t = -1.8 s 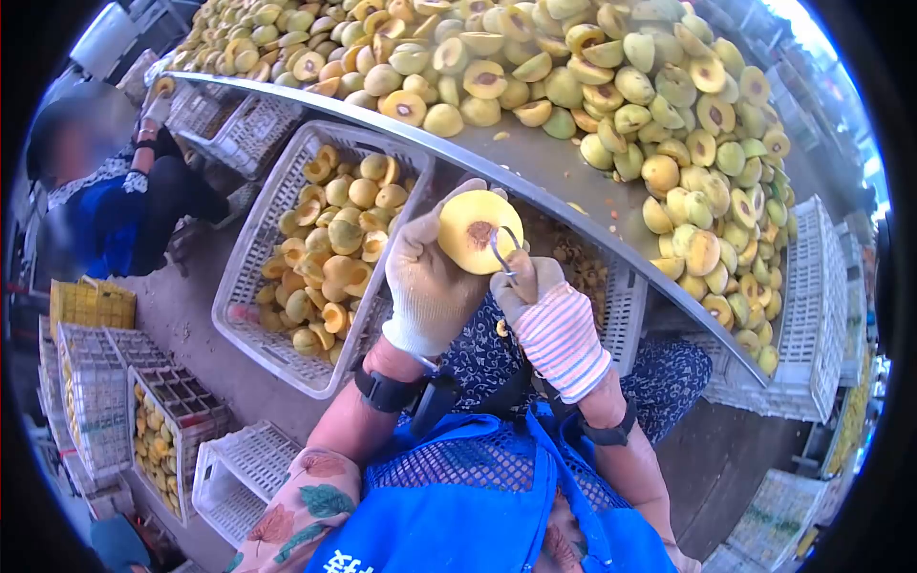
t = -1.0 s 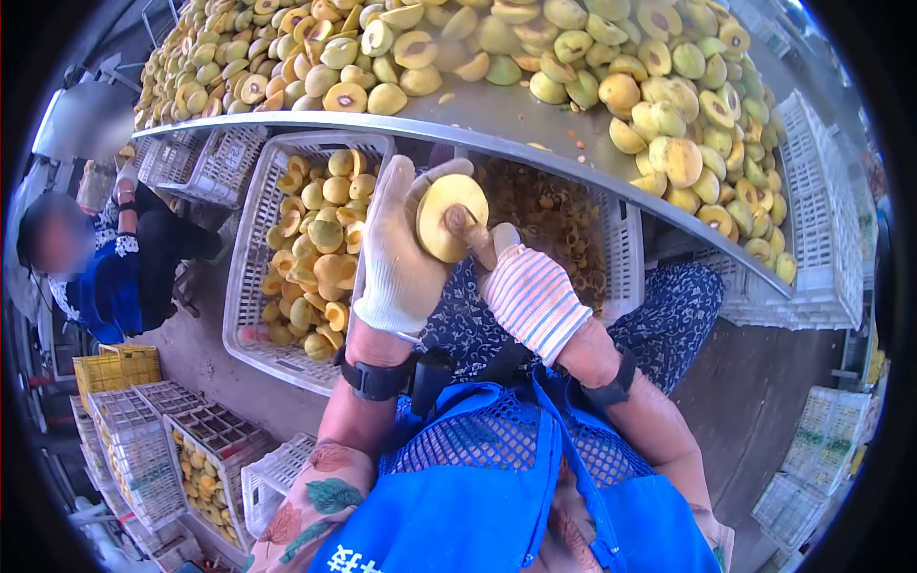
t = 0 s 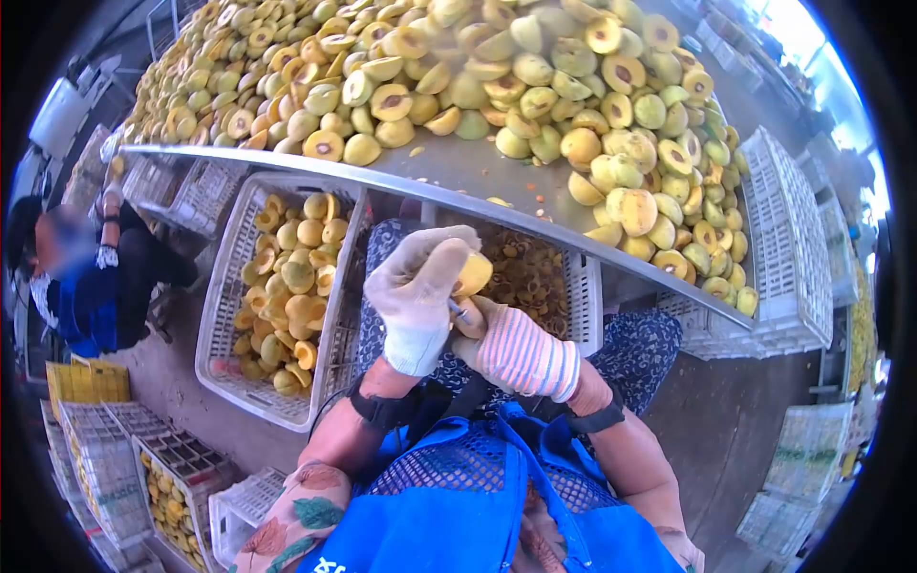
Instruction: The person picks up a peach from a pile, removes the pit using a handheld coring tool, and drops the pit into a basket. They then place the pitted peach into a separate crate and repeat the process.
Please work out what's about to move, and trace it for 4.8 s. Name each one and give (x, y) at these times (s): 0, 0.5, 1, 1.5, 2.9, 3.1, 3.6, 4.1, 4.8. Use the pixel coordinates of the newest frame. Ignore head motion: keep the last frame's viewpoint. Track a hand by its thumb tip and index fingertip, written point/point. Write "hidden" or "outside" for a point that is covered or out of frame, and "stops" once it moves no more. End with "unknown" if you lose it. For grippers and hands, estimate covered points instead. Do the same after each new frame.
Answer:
wooden-handled coring tool: (464, 314) (438, 308) (477, 309) (527, 300) hidden hidden (483, 341) (470, 334) (488, 273)
yellow peach half: (470, 274) (428, 272) (475, 273) (354, 251) hidden hidden hidden hidden hidden
yellow peach half: hidden hidden hidden hidden hidden hidden hidden (392, 154) (431, 233)
left hand: (452, 239)/(468, 241) (398, 232)/(430, 237) (441, 227)/(477, 243) (339, 230)/(348, 216) (539, 9)/outside (528, 51)/(518, 28) (425, 86)/(430, 79) (396, 156)/(386, 133) (382, 217)/(422, 188)
right hand: (459, 354)/(455, 340) (425, 354)/(434, 347) (470, 358)/(465, 346) (527, 306)/(535, 304) (477, 326)/(477, 328) (471, 345)/(469, 346) (491, 350)/(495, 346) (476, 342)/(482, 337) (466, 297)/(475, 288)

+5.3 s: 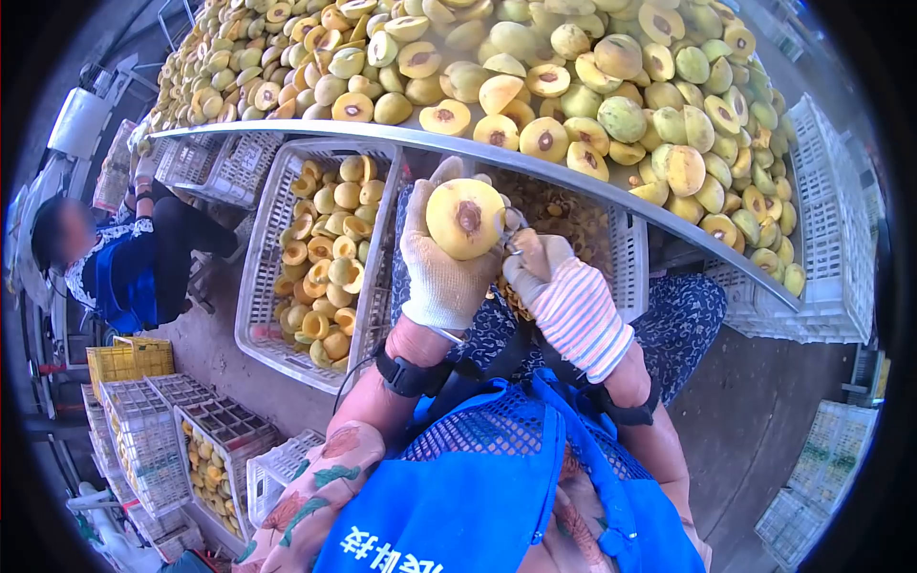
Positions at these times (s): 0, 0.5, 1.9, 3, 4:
wooden-handled coring tool: (524, 244) (498, 244) (501, 279) (500, 282) (550, 267)
yellow peach half: (466, 218) (472, 222) (468, 237) (481, 242) hidden
left hand: (415, 185)/(463, 171) (433, 182)/(476, 180) (443, 206)/(461, 204) (455, 206)/(490, 206) (297, 195)/(299, 192)
right hand: (508, 269)/(530, 256) (500, 264)/(517, 254) (483, 299)/(483, 280) (490, 321)/(486, 316) (546, 273)/(551, 277)

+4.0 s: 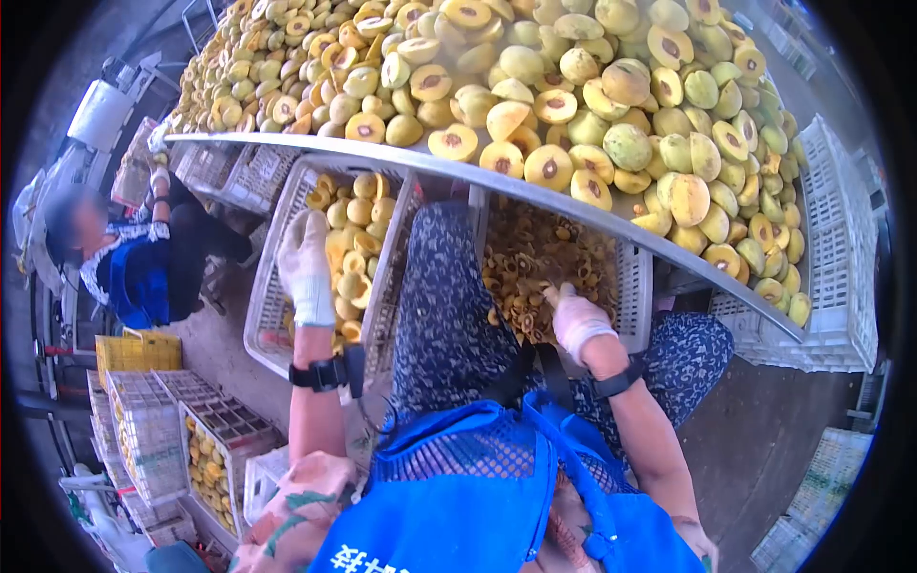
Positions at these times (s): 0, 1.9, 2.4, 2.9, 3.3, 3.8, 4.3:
wooden-handled coring tool: (550, 294) (492, 285) (502, 314) (561, 286) (522, 321) (551, 260) (473, 276)
yellow peach half: (453, 142) (478, 253) (506, 276) (350, 251) hidden hidden hidden
yellow peach half: (502, 160) (502, 160) (502, 160) (502, 160) (502, 156) (490, 167) (442, 254)
left hand: (306, 215)/(309, 210) (433, 218)/(473, 212) (477, 237)/(504, 235) (319, 226)/(328, 219) (504, 160)/(478, 146) (454, 151)/(493, 139) (390, 220)/(441, 208)
right hand: (546, 300)/(551, 303) (488, 309)/(506, 294) (482, 337)/(498, 349) (559, 302)/(560, 290) (532, 334)/(537, 326) (535, 293)/(527, 287) (470, 304)/(485, 281)

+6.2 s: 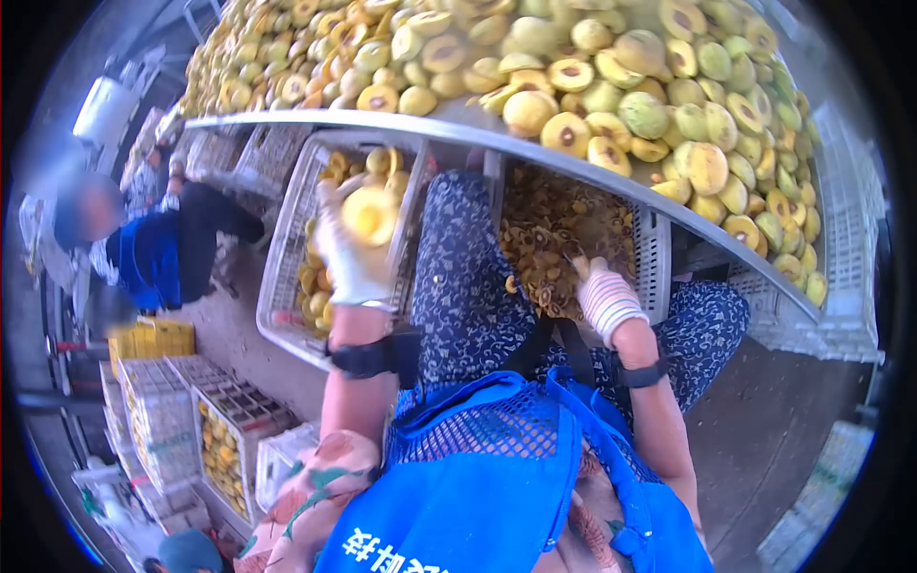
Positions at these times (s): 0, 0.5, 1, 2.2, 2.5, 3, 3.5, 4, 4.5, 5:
wooden-handled coring tool: (577, 262) (554, 287) (543, 228) (505, 253) (553, 271) (505, 283) (536, 258) (537, 296) (534, 286) (566, 248)
yellow peach half: (527, 112) (532, 105) (474, 157) (496, 223) (559, 236) (507, 245) (403, 227) hidden hidden hidden
left hand: (326, 186)/(366, 183) (531, 121)/(544, 82) (432, 127)/(485, 119) (475, 182)/(507, 185) (560, 202)/(571, 208) (468, 195)/(505, 217) (336, 204)/(387, 194) (507, 92)/(483, 79) (507, 94)/(492, 84) (502, 86)/(512, 77)
right hand: (583, 270)/(591, 269) (559, 297)/(563, 294) (535, 268)/(522, 247) (508, 273)/(515, 276) (540, 293)/(536, 292) (486, 309)/(493, 310) (528, 288)/(524, 297) (542, 309)/(550, 298) (533, 291)/(547, 296) (546, 277)/(549, 271)

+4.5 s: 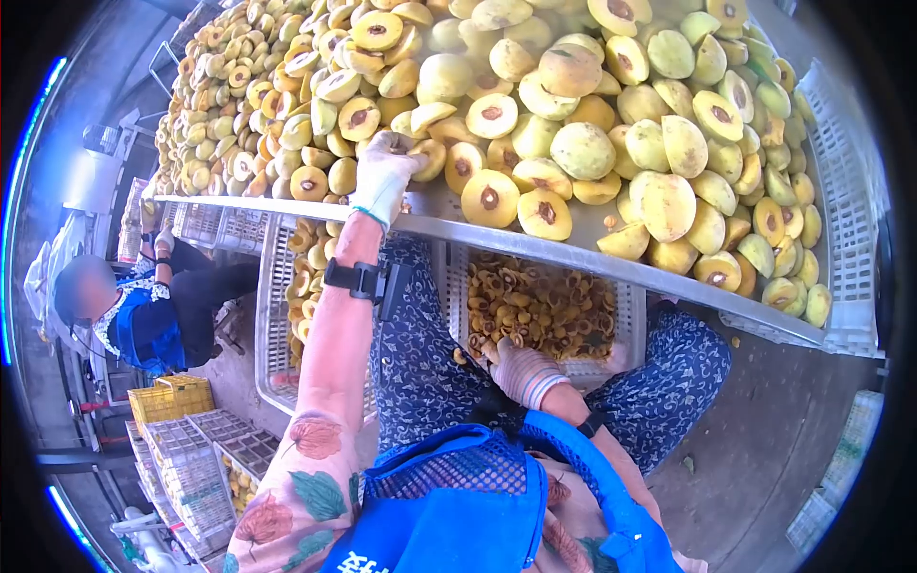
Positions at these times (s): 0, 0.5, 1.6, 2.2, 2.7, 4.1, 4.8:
wooden-handled coring tool: (489, 351) (500, 329) (443, 333) (486, 379) (402, 382) (488, 331) (412, 330)
yellow peach half: (424, 159) (402, 177) (402, 336) (382, 356) (367, 371) hidden hidden
yellow peach half: (490, 199) (490, 199) (490, 199) (490, 199) (490, 199) (394, 243) (358, 330)
left hand: (426, 155)/(411, 144) (392, 175)/(408, 154) (347, 307)/(401, 289) (455, 355)/(452, 352) (309, 331)/(379, 339) (345, 242)/(389, 210) (304, 315)/(348, 278)
right hand: (485, 359)/(506, 357) (481, 362)/(487, 351) (444, 358)/(461, 341) (463, 396)/(460, 378) (395, 416)/(407, 412) (463, 369)/(473, 356) (408, 372)/(429, 363)

